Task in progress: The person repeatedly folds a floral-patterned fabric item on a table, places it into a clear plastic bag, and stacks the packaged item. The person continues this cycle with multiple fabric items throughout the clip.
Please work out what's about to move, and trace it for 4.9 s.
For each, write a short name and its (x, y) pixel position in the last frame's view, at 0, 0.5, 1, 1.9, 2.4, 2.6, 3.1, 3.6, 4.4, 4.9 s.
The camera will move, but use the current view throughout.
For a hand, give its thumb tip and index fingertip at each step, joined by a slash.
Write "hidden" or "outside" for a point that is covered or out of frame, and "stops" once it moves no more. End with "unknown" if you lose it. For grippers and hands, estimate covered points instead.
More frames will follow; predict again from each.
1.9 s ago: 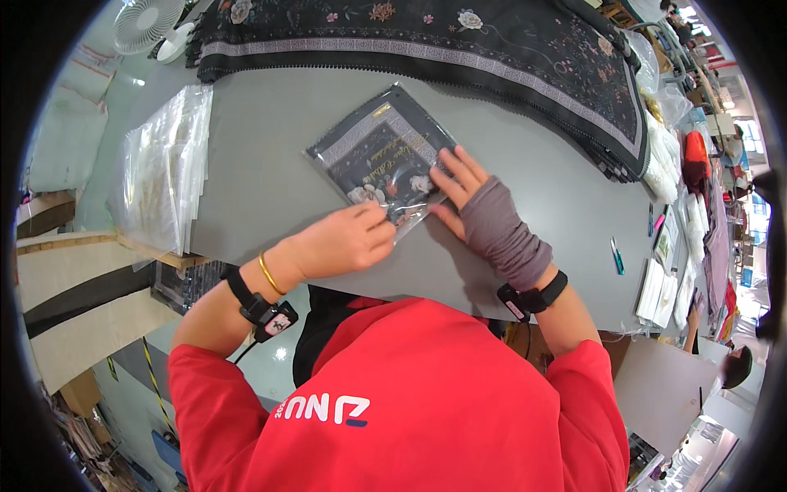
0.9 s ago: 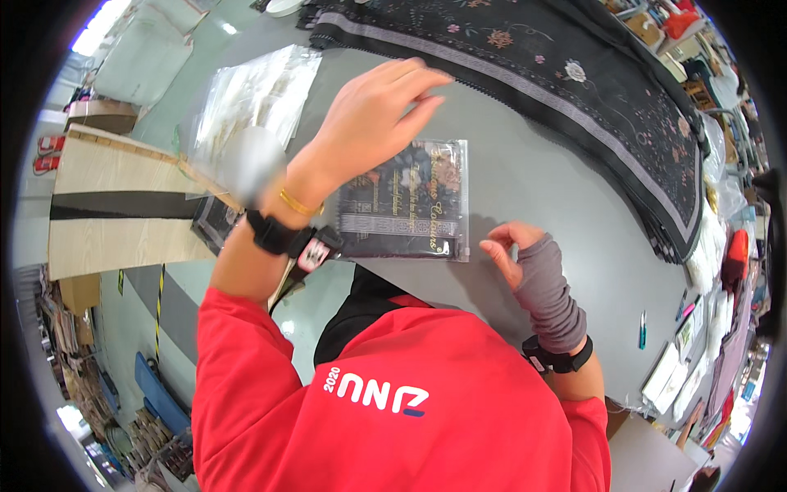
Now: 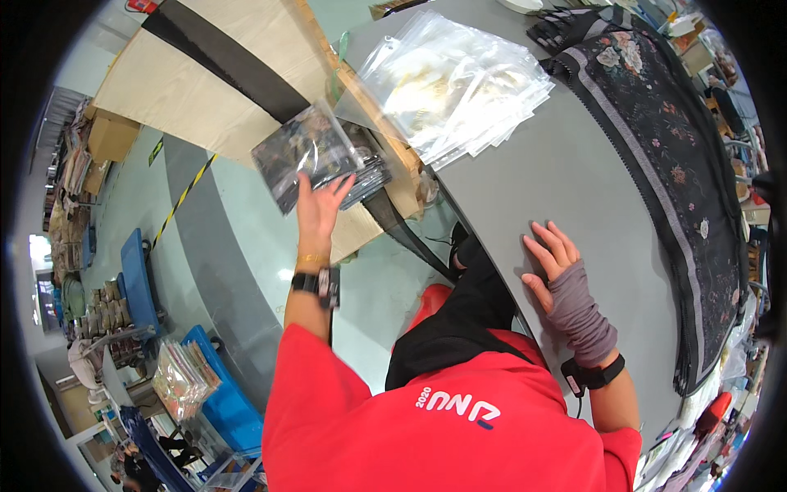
black floral scarf in clear bag: (307, 154) (333, 166) hidden hidden (353, 175) stops
black floral scarf: (676, 172) (676, 172) (681, 210) (694, 220) (699, 212) (696, 214) (701, 223) (693, 229) (696, 226) (679, 189)
left hand: (300, 172)/(325, 165) (328, 164)/(336, 170) (663, 228)/(654, 235) (695, 363)/(690, 358) (711, 357)/(688, 374) (705, 264)/(679, 295) (690, 312)/(666, 328) (686, 359)/(689, 357) (689, 374)/(672, 373) (576, 64)/(581, 62)
right hand: (526, 278)/(528, 239) (635, 358)/(635, 349) (681, 380)/(677, 381) (683, 384)/(677, 384) (711, 400)/(715, 395) (704, 407)/(705, 399) (725, 404)/(727, 395) (684, 389)/(687, 384) (705, 400)/(710, 392) (683, 436)/(687, 430)

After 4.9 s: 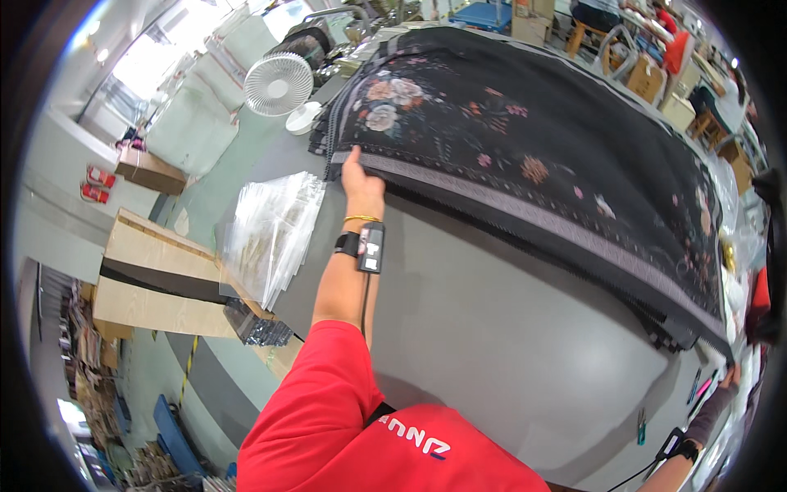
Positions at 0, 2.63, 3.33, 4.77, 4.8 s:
black floral scarf: (541, 154) (247, 140) (506, 372) (504, 351) (507, 352)
right hand: (729, 369)/(732, 358) (679, 126)/(673, 110) (500, 440)/(502, 417) (558, 445)/(568, 429) (574, 433)/(584, 420)

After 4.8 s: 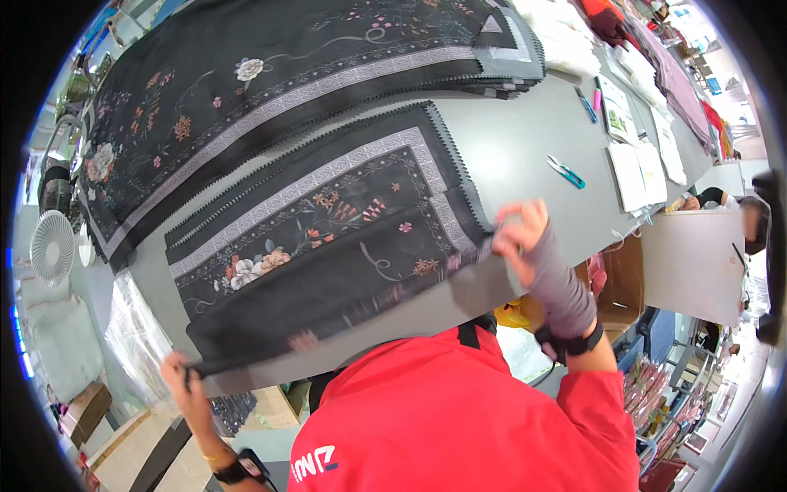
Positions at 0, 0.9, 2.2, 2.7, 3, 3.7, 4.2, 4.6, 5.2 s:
black floral scarf: (332, 246) (300, 211) (301, 217) (286, 224) (295, 219) (299, 219) (299, 219) (313, 220) (368, 246)
clear plastic bag: hidden hidden hidden (144, 354) (144, 354) (239, 322) (313, 340) (162, 296) (246, 259)
left hand: (190, 374)/(183, 359) (197, 306)/(182, 304) (286, 219)/(282, 200) (255, 227)/(246, 214) (199, 275)/(187, 265) (198, 351)/(195, 340) (244, 365)/(237, 354) (136, 351)/(126, 338) (310, 287)/(284, 262)
right hand: (496, 241)/(491, 223) (428, 173)/(432, 146) (347, 178)/(348, 162) (299, 210)/(289, 178) (302, 236)/(273, 193) (235, 335)/(205, 337) (367, 323)/(365, 315) (363, 252)/(326, 207) (348, 263)/(320, 231)

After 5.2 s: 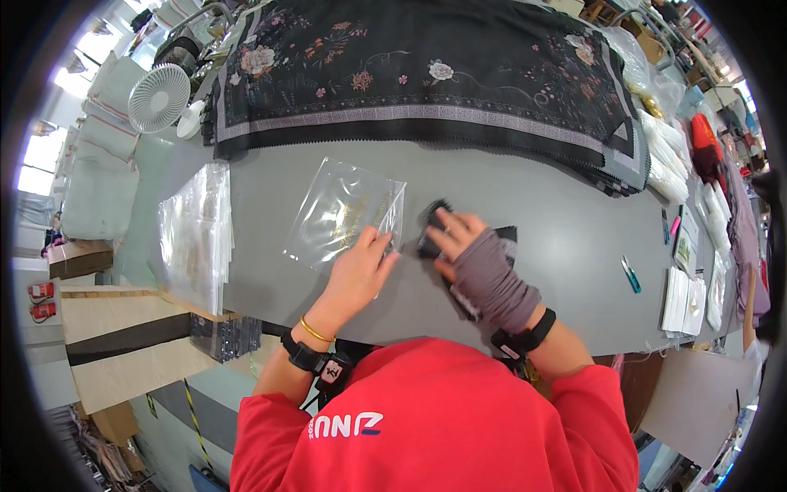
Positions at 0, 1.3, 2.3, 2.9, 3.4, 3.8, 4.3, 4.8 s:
black floral scarf: (467, 258) (388, 242) (372, 225) (356, 224) (355, 225) (345, 254) (239, 375) (219, 331)
clear plastic bag: (347, 218) (369, 213) (376, 225) (358, 223) (358, 223) (344, 254) (247, 369) (222, 330)
left hand: (396, 269)/(384, 237) (424, 312)/(419, 279) (377, 227)/(379, 183) (387, 304)/(393, 281) (383, 308)/(379, 300) (378, 315)/(367, 313) (276, 394)/(279, 357) (195, 362)/(200, 343)
right hand: (436, 266)/(429, 228) (429, 271)/(405, 228) (400, 275)/(369, 256) (428, 233)/(415, 205) (404, 293)/(401, 288) (434, 255)/(407, 242) (254, 347)/(246, 336) (381, 260)/(378, 264)

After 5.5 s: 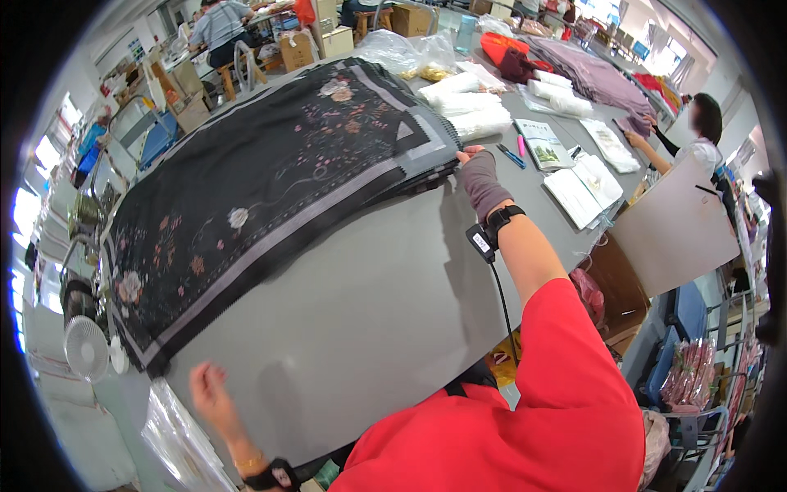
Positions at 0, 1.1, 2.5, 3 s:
black floral scarf: (264, 184) (272, 176) (220, 196) (252, 186)
left hand: (209, 372)/(209, 366) (465, 130)/(457, 130) (122, 321)/(126, 326) (167, 351)/(167, 357)
right hand: (455, 152)/(463, 149) (476, 129)/(469, 123) (522, 84)/(517, 77) (514, 77)/(509, 68)

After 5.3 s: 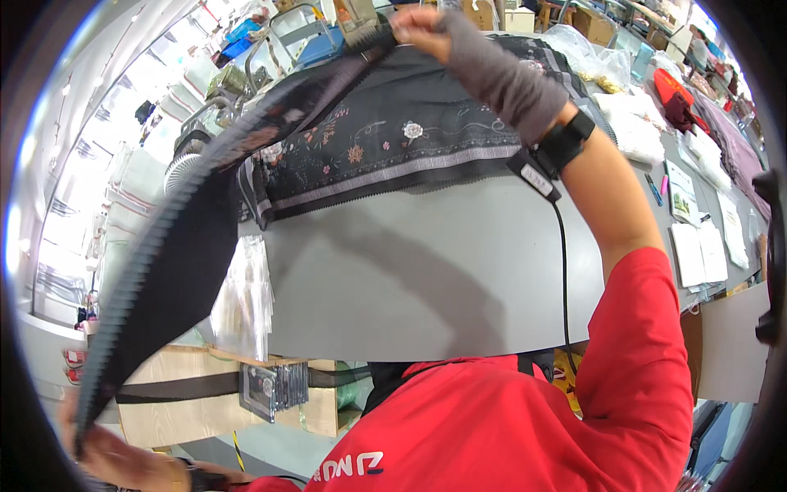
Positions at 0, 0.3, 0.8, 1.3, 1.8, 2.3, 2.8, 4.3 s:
black floral scarf: (209, 209) (362, 262) (453, 271) (450, 269) (454, 274) (446, 242) (438, 243) (421, 237)
right hand: (404, 40)/(396, 37) (478, 116)/(472, 110) (512, 356)/(509, 344) (591, 282)/(586, 277) (567, 350)/(567, 321) (542, 199)/(555, 193) (526, 250)/(531, 230) (422, 277)/(418, 243)

